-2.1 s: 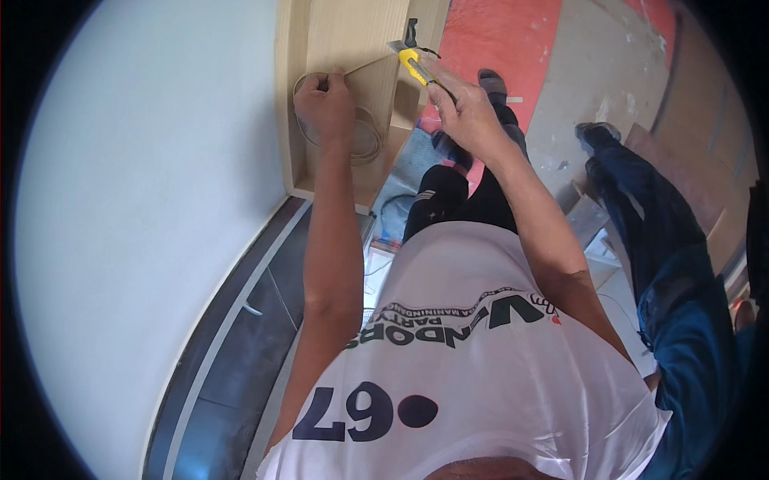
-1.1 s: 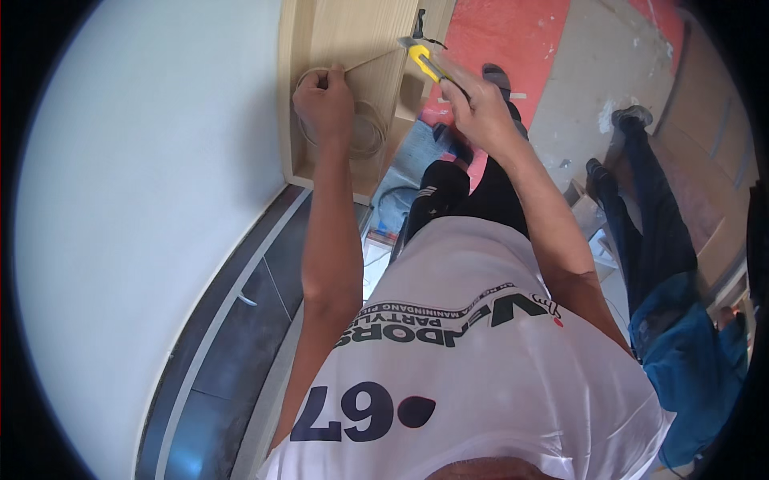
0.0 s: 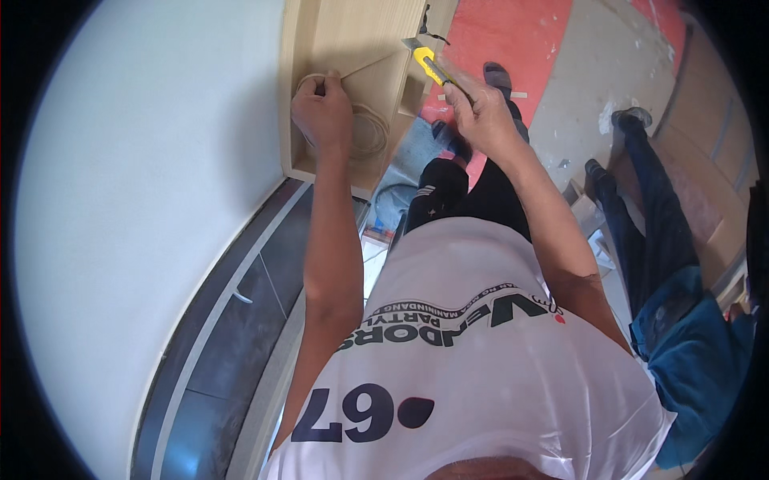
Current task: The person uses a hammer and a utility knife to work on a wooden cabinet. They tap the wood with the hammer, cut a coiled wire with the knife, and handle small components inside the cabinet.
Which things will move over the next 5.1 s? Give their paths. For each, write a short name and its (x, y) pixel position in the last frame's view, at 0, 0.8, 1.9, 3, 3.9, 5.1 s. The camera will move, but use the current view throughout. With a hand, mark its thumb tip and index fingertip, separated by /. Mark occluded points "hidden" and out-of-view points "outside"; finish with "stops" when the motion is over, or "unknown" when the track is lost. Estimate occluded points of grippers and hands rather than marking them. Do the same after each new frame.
yellow utility knife: (429, 64) (428, 75) (417, 85) (421, 87) (423, 92) (419, 94)
coiled beige wire-like strip: (362, 128) (361, 137) (344, 145) (334, 97) (375, 82) (350, 99)
left hand: (333, 74)/(334, 85) (328, 94)/(326, 104) (317, 120)/(313, 124) (362, 67)/(356, 70) (362, 72)/(356, 87) (355, 87)/(350, 101)
right hand: (449, 89)/(439, 62) (447, 99)/(437, 72) (438, 105)/(426, 76) (441, 106)/(430, 77) (443, 114)/(433, 85) (436, 119)/(427, 90)

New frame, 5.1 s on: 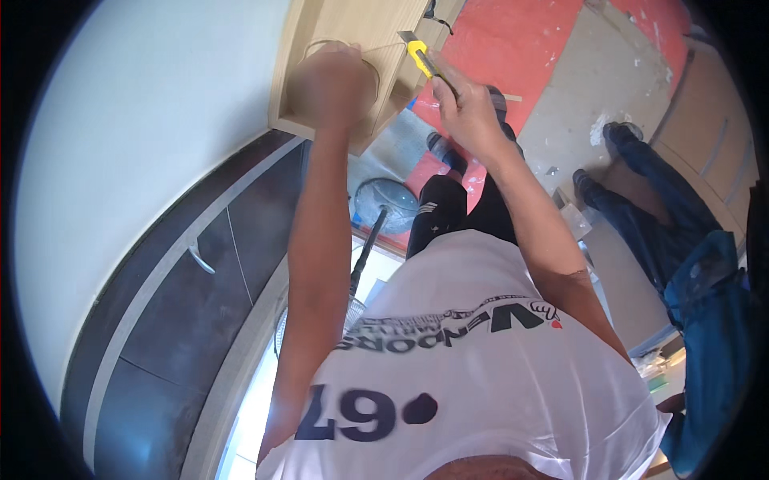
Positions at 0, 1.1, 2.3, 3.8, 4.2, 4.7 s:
yellow utility knife: (422, 58) (419, 67) (412, 77) (411, 88) (413, 93) (406, 92)
coiled beige wire-like strip: (348, 60) (380, 58) (369, 85) (354, 93) (337, 85) (330, 90)
left hand: (356, 48)/(348, 63) (348, 60)/(345, 74) (329, 77)/(324, 83) (314, 80)/(313, 89) (313, 82)/(311, 96) (303, 84)/(305, 100)
right hand: (437, 84)/(431, 56) (434, 87)/(430, 54) (427, 102)/(423, 71) (426, 110)/(420, 81) (427, 116)/(421, 87) (422, 117)/(416, 86)

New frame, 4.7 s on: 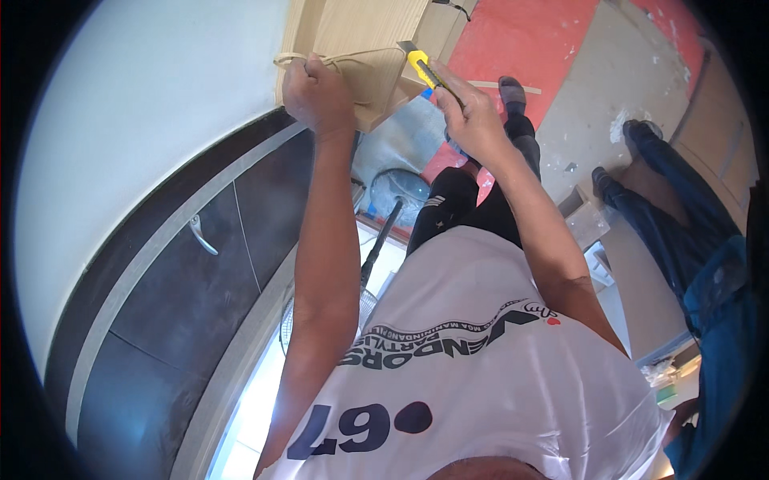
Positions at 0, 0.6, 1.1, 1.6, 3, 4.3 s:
yellow utility knife: (423, 68) (532, 82) (539, 161) (502, 106) (422, 70) (419, 74)
coiled beige wire-like strip: (344, 65) (361, 50) (348, 55) (326, 46) (335, 33) (337, 41)
left hand: (315, 58)/(317, 74) (338, 39)/(324, 47) (326, 49)/(313, 37) (395, 35)/(375, 53) (370, 35)/(359, 38) (366, 51)/(361, 57)
right hand: (439, 94)/(433, 63) (539, 103)/(539, 78) (543, 169)/(543, 149) (514, 122)/(504, 89) (433, 97)/(430, 66) (432, 99)/(430, 67)

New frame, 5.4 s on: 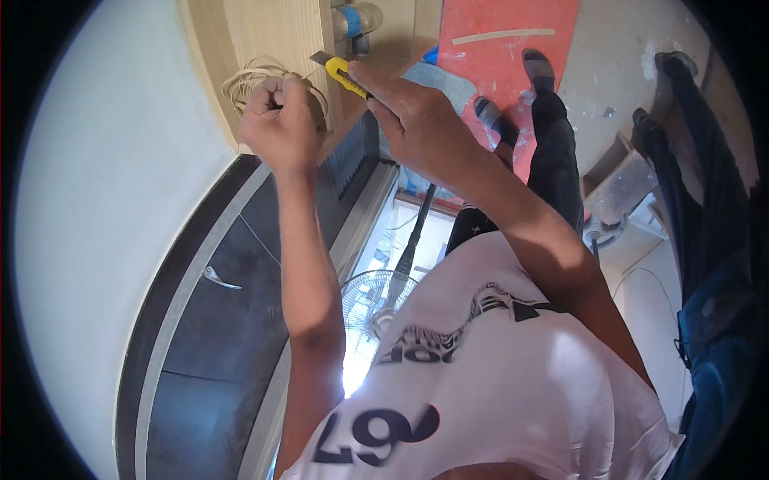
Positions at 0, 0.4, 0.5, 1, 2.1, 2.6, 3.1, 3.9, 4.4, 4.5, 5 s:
yellow utility knife: (346, 77) (354, 82) (350, 84) (347, 94) (346, 108) (346, 115) (354, 122) (351, 127) (355, 134) stops
left hand: (291, 79)/(297, 88) (289, 82)/(295, 93) (288, 82)/(294, 94) (278, 87)/(283, 96) (260, 102)/(262, 113) (253, 110)/(257, 123) (248, 112)/(251, 120) (240, 118)/(246, 121) (235, 122)/(240, 123) stops
right hand: (374, 106)/(354, 67) (381, 113)/(361, 74) (376, 113)/(358, 74) (374, 121)/(360, 82) (373, 138)/(356, 100) (376, 145)/(359, 108) (380, 150)/(361, 113) (379, 157)/(360, 121) (382, 157)/(362, 124) stops

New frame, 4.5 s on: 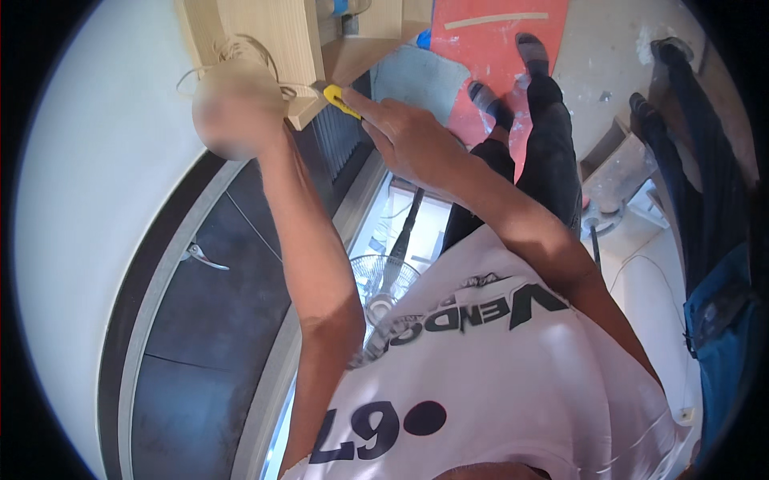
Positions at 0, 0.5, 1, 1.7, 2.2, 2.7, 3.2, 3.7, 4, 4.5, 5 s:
yellow utility knife: (341, 102) (341, 104) (340, 101) (647, 122) (678, 114) (677, 82) (648, 35) hidden hidden hidden hidden
left hand: (220, 94)/(226, 95) (218, 93)/(225, 95) (207, 95)/(214, 94) (421, 160)/(404, 147) (348, 56)/(354, 49) (337, 71)/(362, 46) (369, 65)/(367, 63) (346, 37)/(350, 69) (396, 39)/(385, 52) outside unknown
right hand: (368, 127)/(347, 93) (369, 127)/(348, 93) (371, 116)/(353, 87) (648, 133)/(648, 128) (679, 125)/(677, 122) (682, 96)/(680, 90) (661, 56)/(658, 53) unknown

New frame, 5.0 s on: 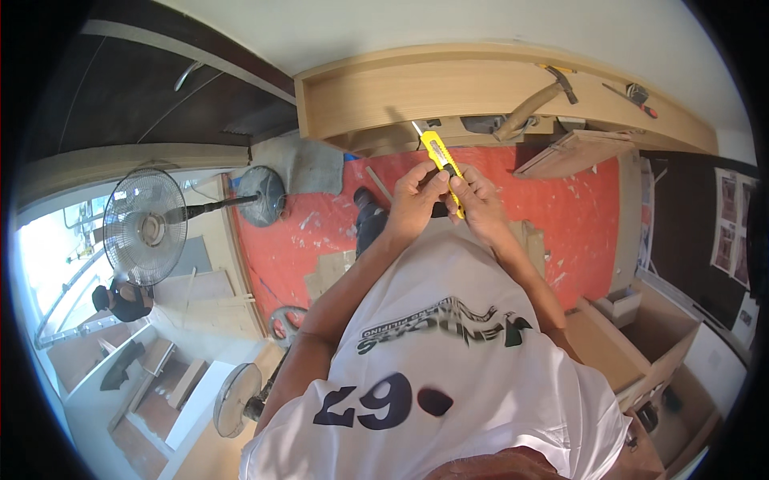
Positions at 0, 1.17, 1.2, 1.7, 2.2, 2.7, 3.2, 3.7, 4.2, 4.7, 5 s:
yellow utility knife: (442, 163) (443, 155) (440, 154) (436, 157) (439, 152) (440, 154) (410, 147) (402, 134) (396, 130) (398, 124) (407, 122)
small black knife end cap: hidden hidden hidden hidden hidden hidden hidden hidden (432, 162) (433, 151) (453, 114)
left hand: (446, 173)/(453, 168) (442, 166)/(453, 171) (442, 167)/(452, 171) (438, 165)/(448, 169) (440, 161)/(450, 167) (437, 155)/(450, 147) (394, 128)/(409, 128) (398, 131)/(416, 135) (396, 123)/(415, 130) (388, 109)/(413, 123) (390, 109)/(417, 121)
right hand: (453, 177)/(441, 173) (454, 166)/(448, 185) (453, 166)/(447, 185) (447, 165)/(442, 184) (449, 160)/(444, 181) (455, 153)/(439, 176) (434, 175)/(428, 181) (436, 162)/(433, 181) (432, 162)/(430, 179) (437, 148)/(434, 167) (447, 114)/(447, 134)

